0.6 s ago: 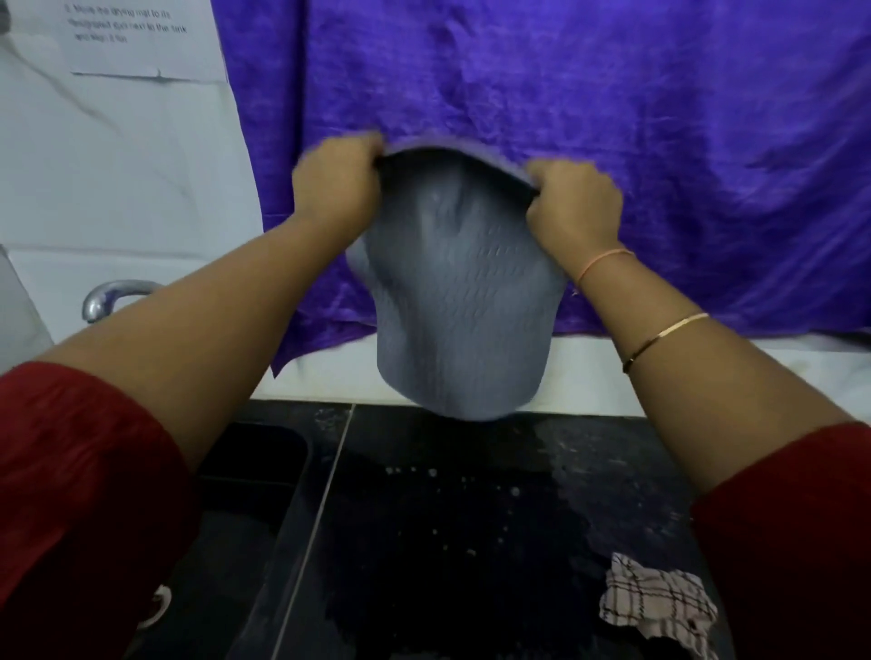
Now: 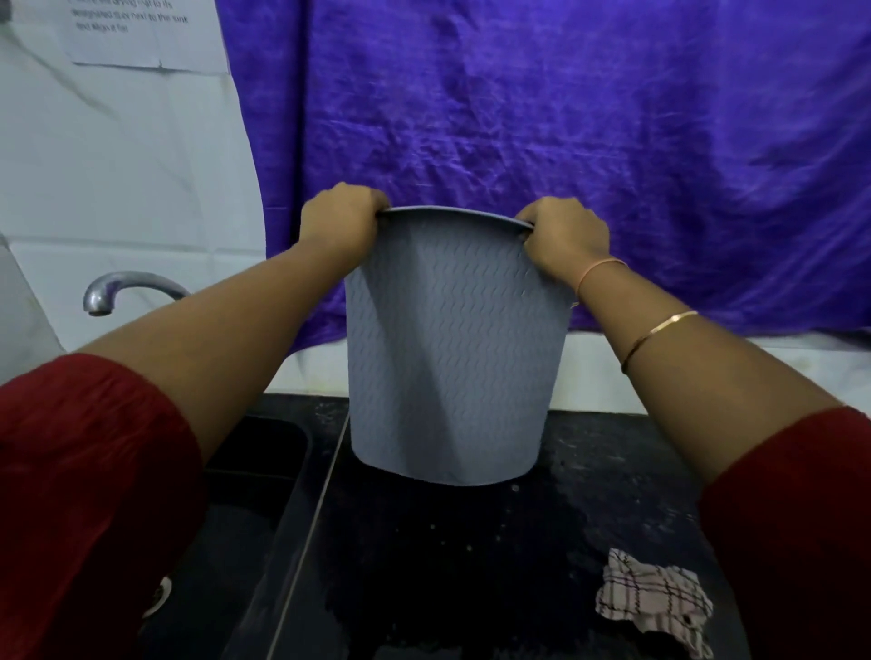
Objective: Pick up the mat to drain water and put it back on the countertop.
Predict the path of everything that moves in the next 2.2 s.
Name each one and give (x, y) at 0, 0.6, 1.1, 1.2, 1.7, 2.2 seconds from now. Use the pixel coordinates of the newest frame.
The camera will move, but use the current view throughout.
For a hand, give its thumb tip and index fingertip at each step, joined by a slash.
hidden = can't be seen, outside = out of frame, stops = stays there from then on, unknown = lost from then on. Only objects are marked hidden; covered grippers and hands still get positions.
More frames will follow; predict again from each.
gray silicone drying mat: (453, 347) (440, 463) (432, 574) (431, 585) (426, 613) (425, 622)
left hand: (365, 207)/(382, 206) (326, 492)/(366, 469) outside/(374, 652) outside outside outside
right hand: (535, 235)/(514, 228) (528, 485)/(504, 456) outside outside outside outside

